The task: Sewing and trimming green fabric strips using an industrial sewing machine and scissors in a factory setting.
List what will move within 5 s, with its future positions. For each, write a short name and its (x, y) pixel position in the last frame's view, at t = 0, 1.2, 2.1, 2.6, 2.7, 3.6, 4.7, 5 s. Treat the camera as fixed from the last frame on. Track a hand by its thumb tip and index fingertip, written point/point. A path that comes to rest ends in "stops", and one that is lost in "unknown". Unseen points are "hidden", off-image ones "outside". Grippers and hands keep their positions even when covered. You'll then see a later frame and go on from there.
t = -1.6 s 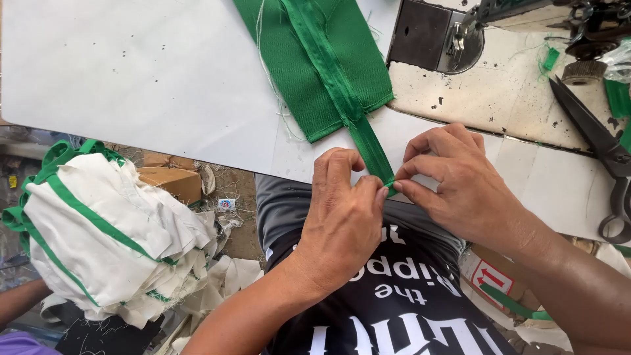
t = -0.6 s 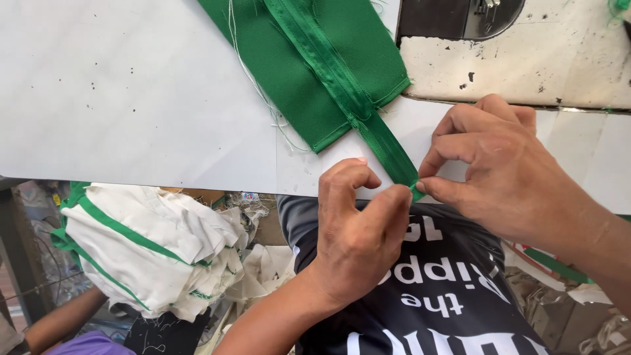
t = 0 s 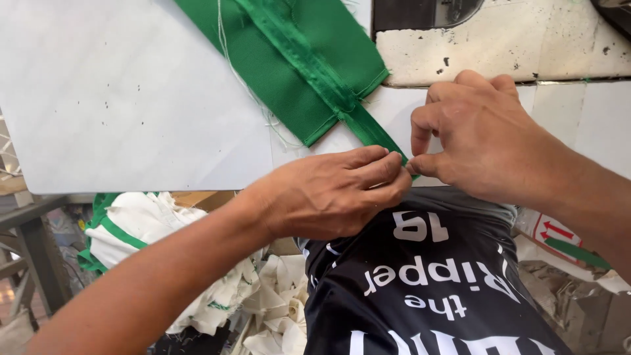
green fabric zipper panel: (298, 59) (255, 29) (241, 29) (239, 29) (237, 34) outside outside outside
left hand: (382, 195)/(409, 178) (424, 74)/(455, 34) (431, 78)/(437, 17) (427, 67)/(430, 20) (429, 31)/(423, 1) outside (400, 58)/(411, 55) (395, 59)/(403, 58)
right hand: (412, 161)/(422, 161) (444, 109)/(462, 38) (441, 111)/(448, 22) (441, 115)/(442, 22) (442, 113)/(442, 23) (439, 120)/(445, 17) (449, 141)/(441, 44) (453, 135)/(445, 44)

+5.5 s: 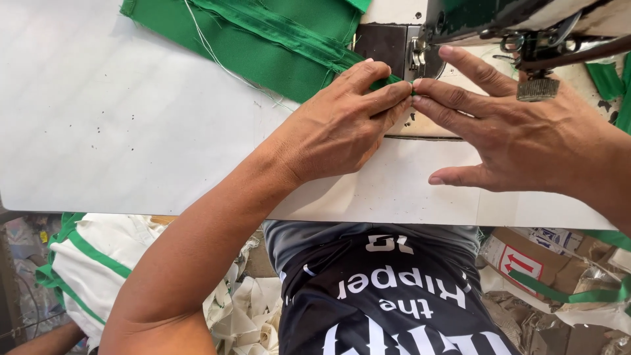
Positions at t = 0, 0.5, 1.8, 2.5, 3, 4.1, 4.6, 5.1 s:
green fabric zipper panel: (251, 30) (253, 29) (243, 33) (248, 27) (247, 23) (245, 20) (240, 21) (240, 22)
left hand: (384, 113)/(410, 96) (398, 119)/(412, 96) (413, 100)/(421, 68) (413, 105)/(422, 67) (406, 108)/(411, 79) (408, 99)/(414, 71) (404, 104)/(413, 68) (404, 103)/(413, 64)
right hand: (438, 177)/(418, 94) (417, 174)/(422, 96) (436, 80)/(425, 68) (439, 67)/(429, 65) (433, 79)/(430, 71) (438, 86)/(424, 75) (441, 97)/(423, 69) (430, 77)/(426, 71)

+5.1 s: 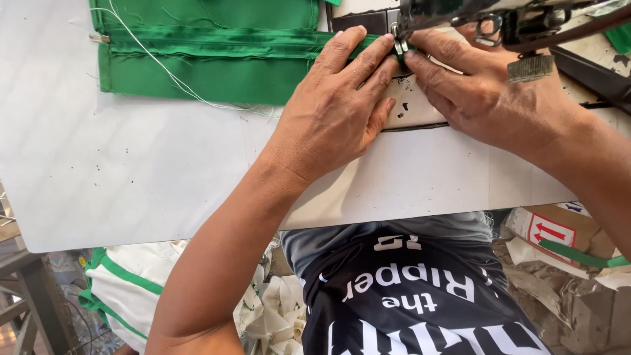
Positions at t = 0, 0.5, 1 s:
left hand: (393, 97)/(397, 55) (391, 77)/(401, 48) (402, 88)/(399, 45)
right hand: (417, 66)/(411, 60) (423, 82)/(416, 54) (425, 88)/(418, 45)

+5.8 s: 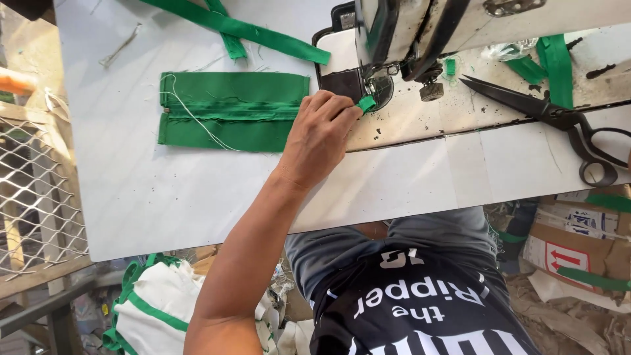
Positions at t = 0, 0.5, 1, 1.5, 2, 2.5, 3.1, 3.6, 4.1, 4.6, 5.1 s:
green fabric zipper panel: (237, 111) (269, 133) (272, 147) (276, 150) (276, 153) (276, 157) (252, 172) (315, 165) (302, 153) (302, 169) (315, 256)
black scissors: (557, 116) (538, 104) (497, 184) (440, 196) (445, 199) (443, 197) (519, 104) (547, 121) stops
left hand: (353, 115)/(357, 115) (331, 153)/(326, 147) (328, 166)/(322, 165) (336, 171)/(324, 175) (338, 174)/(331, 174) (339, 177)/(340, 158) (235, 220)/(247, 221) (341, 193)/(299, 152) (233, 161)/(229, 130) (278, 236)/(254, 188) (201, 280)/(202, 257)

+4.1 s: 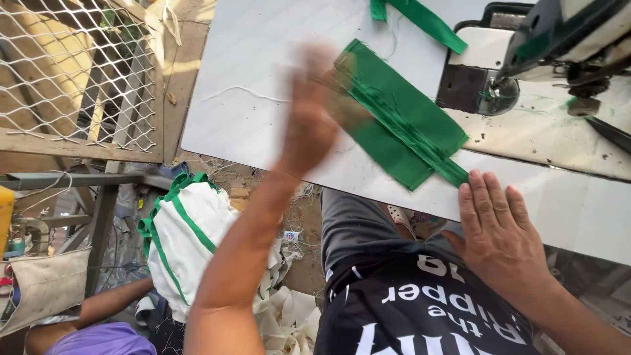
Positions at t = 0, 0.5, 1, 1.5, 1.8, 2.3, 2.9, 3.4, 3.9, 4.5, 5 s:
green fabric zipper panel: (394, 118) (390, 131) (381, 205) (416, 147) (406, 151) (404, 153) (406, 157) (398, 167) (397, 170) (380, 135) (376, 113)
left hand: (335, 98)/(348, 67) (342, 182)/(339, 131) (290, 174)/(298, 156) (291, 42)/outside (404, 181)/(402, 117) (356, 142)/(339, 90) (335, 139)/(332, 96) (335, 140)/(324, 94) (335, 136)/(330, 93) (318, 110)/(331, 76) unknown
right hand: (442, 233)/(462, 185) (468, 221)/(467, 209) (588, 246)/(592, 226) (481, 213)/(532, 158) (392, 207)/(422, 147) (441, 231)/(477, 164) (349, 140)/(339, 128) (344, 120)/(344, 123) (336, 116)/(337, 117) (463, 188)/(458, 193) (473, 207)/(466, 216)

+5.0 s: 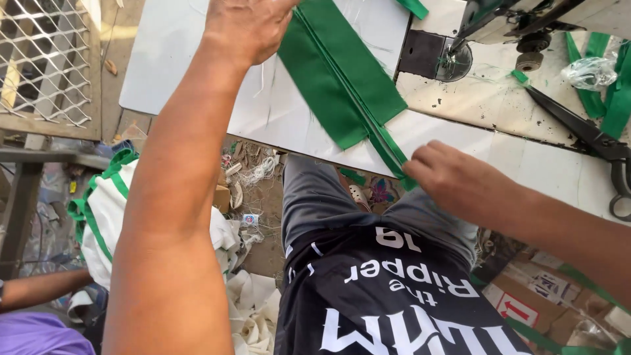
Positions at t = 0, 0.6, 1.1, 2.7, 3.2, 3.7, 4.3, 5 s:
green fabric zipper panel: (340, 74) (337, 80) (353, 108) hidden hidden hidden hidden hidden
right hand: (430, 170)/(423, 179) (376, 164)/(373, 161) (340, 35)/(336, 11) outside (574, 192)/(584, 185) (525, 158)/(534, 146) (517, 165)/(525, 161) (497, 182)/(510, 175)

